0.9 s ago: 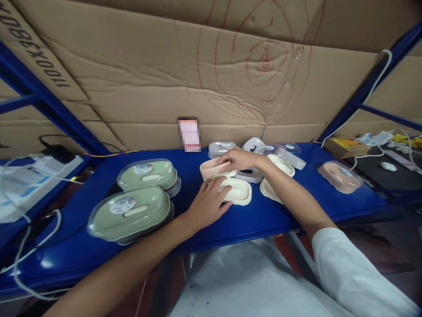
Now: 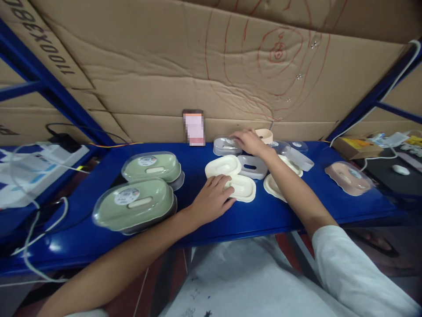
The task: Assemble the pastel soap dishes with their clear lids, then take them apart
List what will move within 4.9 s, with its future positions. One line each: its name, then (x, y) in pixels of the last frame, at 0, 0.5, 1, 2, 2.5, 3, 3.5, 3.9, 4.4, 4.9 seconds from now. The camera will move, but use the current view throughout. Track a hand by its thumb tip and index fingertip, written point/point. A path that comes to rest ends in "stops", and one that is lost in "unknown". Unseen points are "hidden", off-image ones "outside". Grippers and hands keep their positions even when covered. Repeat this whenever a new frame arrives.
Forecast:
gray soap dish insert: (227, 146) (227, 146) (227, 148) (249, 131) (258, 135) stops
cream soap dish base: (239, 188) (239, 188) (239, 188) (239, 188) (239, 191) (260, 162) (262, 167) stops
cream soap dish base: (223, 166) (223, 166) (223, 166) (224, 168) (229, 168) (237, 150) (238, 154) stops
pink soap dish insert: (349, 179) (349, 179) (349, 179) (349, 179) (349, 179) (349, 179) (305, 177) (263, 175) (236, 163) (232, 157)
clear lid with sticker: (351, 175) (351, 175) (351, 175) (351, 175) (351, 175) (351, 175) (310, 173) (269, 172) (267, 152) (262, 163)
left hand: (234, 198)/(232, 194) (233, 198)/(232, 195) (233, 198)/(231, 196) (237, 203)/(232, 188) (233, 191)/(235, 180) (246, 171)/(244, 160) (250, 187)/(252, 175) (261, 189)/(243, 153) (238, 168)/(220, 151) (234, 163)/(213, 145)
right hand: (234, 142)/(229, 139) (234, 140)/(228, 135) (229, 155)/(224, 151) (254, 134)/(248, 132) (249, 207)/(245, 201) (271, 174)/(265, 169) unknown

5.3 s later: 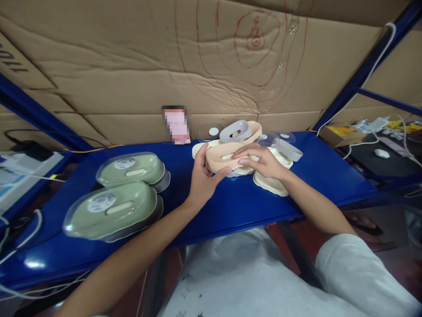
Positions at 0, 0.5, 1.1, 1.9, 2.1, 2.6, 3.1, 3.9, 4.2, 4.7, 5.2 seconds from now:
pink soap dish insert: (228, 157) (226, 155) (224, 153) (240, 128) (182, 159) stops
cream soap dish base: hidden hidden hidden (219, 152) (221, 154) (265, 126) stops
green soap dish insert: (117, 209) (117, 209) (117, 209) (117, 209) (117, 209) (117, 209) (117, 209) (144, 207) (186, 169) (200, 183) (204, 187)
clear lid with sticker: (103, 203) (103, 203) (103, 203) (103, 203) (103, 203) (103, 203) (103, 203) (128, 208) (176, 163) (185, 158) (179, 167)
green soap dish insert: (133, 171) (133, 171) (133, 171) (133, 171) (133, 171) (133, 171) (133, 171) (141, 167) (215, 146) (216, 143) (211, 149)
clear lid with sticker: (125, 164) (125, 164) (125, 164) (125, 164) (125, 164) (125, 164) (125, 164) (137, 160) (211, 139) (210, 133) (198, 140)
left hand: (231, 169)/(209, 142) (229, 168)/(205, 139) (230, 169)/(211, 142) (222, 160)/(205, 144) (225, 163)/(206, 141) (229, 179)/(226, 156) (206, 202)/(211, 177) (152, 220)/(135, 205) (187, 185)/(186, 162) (197, 165)/(194, 148) (206, 204)/(208, 193)
right hand: (239, 163)/(233, 160) (239, 163)/(228, 159) (238, 162)/(229, 154) (249, 140)/(241, 128) (240, 165)/(230, 157) (274, 134)/(269, 129) (270, 134)/(268, 122) (153, 176)/(139, 159) (217, 155)/(212, 140) (222, 154)/(216, 145) (219, 161)/(221, 156)

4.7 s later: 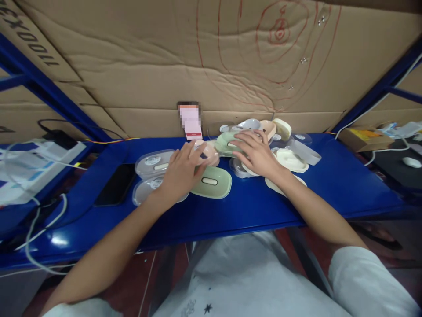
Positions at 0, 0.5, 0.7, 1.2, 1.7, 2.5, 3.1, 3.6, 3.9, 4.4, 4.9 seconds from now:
green soap dish insert: (210, 181) (215, 186) (216, 184) (218, 181) (171, 137) (144, 145) stops
clear lid with sticker: (198, 156) (193, 164) stops
cream soap dish base: hidden hidden (222, 200) (222, 200) (222, 200) (209, 189) (234, 143) (226, 146) (230, 150) stops
green soap dish insert: (230, 143) (224, 148) (224, 149) (231, 150) (236, 131) (241, 135) stops
clear lid with sticker: (224, 131) (212, 138) (212, 138) (212, 138) (212, 138) (212, 138) hidden hidden hidden hidden hidden
gray soap dish insert: (156, 166) (156, 166) (156, 166) (156, 166) (156, 166) (156, 166) (156, 166) (156, 163) (157, 161) (158, 143) (165, 143)
clear lid with sticker: (152, 160) (152, 160) (152, 160) (152, 160) hidden hidden (155, 146) stops
gray soap dish insert: (148, 191) (148, 191) (148, 191) (148, 191) (148, 191) (148, 191) (148, 191) (148, 191) (148, 191) (155, 200) (175, 192)
clear lid with sticker: (154, 184) (154, 184) (154, 184) (154, 184) (154, 184) (154, 184) (154, 184) (154, 184) (154, 184) (157, 191) (172, 184)
left hand: (209, 163)/(207, 146) (216, 203)/(218, 192) (220, 198)/(222, 192) (222, 192)/(225, 183) (180, 148)/(182, 141) unknown
right hand: (235, 153)/(229, 144) (231, 161)/(233, 156) (230, 164)/(231, 160) (229, 167)/(232, 154) (247, 144)/(242, 140) (213, 206)/(207, 198) (239, 152)/(231, 146) (235, 159)/(224, 156) (205, 199)/(193, 192) (177, 205)/(163, 199) (182, 205)/(169, 192)

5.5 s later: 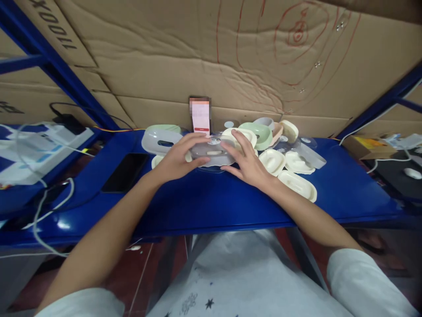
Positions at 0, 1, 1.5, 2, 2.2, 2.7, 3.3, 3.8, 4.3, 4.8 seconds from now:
clear lid with sticker: (253, 174) (253, 174) (253, 174) (253, 174) (253, 174) (253, 174) (241, 178) (237, 187) (233, 189) (234, 185)
gray soap dish insert: (162, 142) (162, 142) (162, 142) (146, 144) (154, 144) stops
gray soap dish insert: (213, 153) (233, 130) (226, 129) stops
clear lid with sticker: (213, 143) (201, 139) (198, 148) (196, 149) (195, 150) stops
left hand: (212, 160)/(213, 141) (200, 147)/(199, 135) (208, 158)/(207, 140) (190, 140)/(179, 124) (200, 148)/(197, 134) (225, 180)/(235, 167) (233, 199)/(245, 184) (235, 208)/(243, 192) (223, 204)/(230, 205) (232, 197)/(239, 190)
right hand: (224, 166)/(219, 141) (236, 143)/(229, 134) (253, 157)/(246, 143) unknown

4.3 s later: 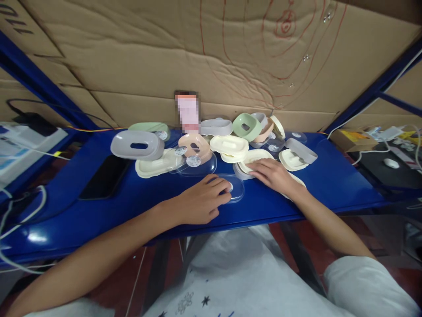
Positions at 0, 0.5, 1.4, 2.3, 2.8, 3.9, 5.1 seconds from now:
cream soap dish base: (256, 161) (260, 159) (262, 155) stops
cream soap dish base: (290, 186) (290, 186) (267, 188) stops
clear lid with sticker: (226, 188) (226, 184) (228, 180) (228, 180) (229, 178) (225, 182) (219, 184)
clear lid with sticker: (194, 161) (194, 161) (194, 161) (194, 161) (198, 160) (198, 155) (193, 151)
left hand: (216, 203)/(223, 204) (224, 196)/(231, 189) (221, 191)/(230, 189) (223, 192)/(230, 188) (207, 171)/(211, 155) (209, 170)/(216, 161) (224, 198)/(233, 189)
right hand: (252, 174)/(246, 167) (258, 169)/(249, 163) (277, 199)/(264, 190) (282, 133)/(275, 130) (280, 137)/(275, 132) (237, 195)/(230, 186) (254, 172)/(251, 170)

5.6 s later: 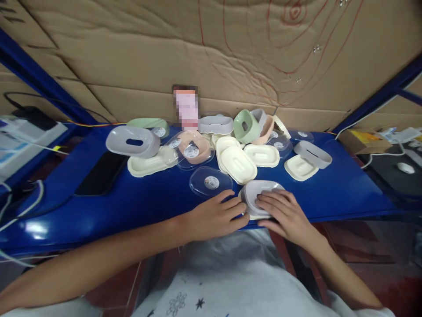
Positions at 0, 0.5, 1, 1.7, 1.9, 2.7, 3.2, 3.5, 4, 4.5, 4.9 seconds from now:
gray soap dish insert: (262, 197) (254, 203) (242, 212) (222, 212) (221, 211) (221, 210) (172, 198) (156, 190) stops
clear lid with sticker: (211, 182) (211, 182) (200, 178) (222, 207) (221, 207) (221, 206) (173, 192) (157, 183) stops
cream soap dish base: (238, 164) (238, 164) (238, 164) (238, 164) (238, 164) (238, 164) (236, 174) (232, 196) (225, 204) hidden hidden
green soap dish insert: (246, 126) (246, 126) (246, 126) (246, 126) (246, 126) (246, 126) (246, 126) (246, 126) (250, 126) (225, 199) (224, 200)
left hand: (238, 217)/(246, 215) (239, 223)/(237, 215) (237, 244)/(232, 232) (210, 230)/(207, 197) (210, 230)/(210, 197) (209, 228)/(210, 196) (163, 218)/(155, 189) (184, 222)/(192, 201) (214, 223)/(217, 220) (212, 219)/(219, 206) (212, 218)/(214, 210)
right hand: (263, 220)/(255, 205) (259, 199)/(249, 195) (201, 199)/(188, 173) (226, 231)/(209, 213) (222, 236)/(207, 213) (222, 230)/(209, 215) (241, 202)/(234, 184) (251, 205)/(236, 197) (252, 141)/(249, 135) (239, 224)/(225, 209) (252, 185)/(242, 175)

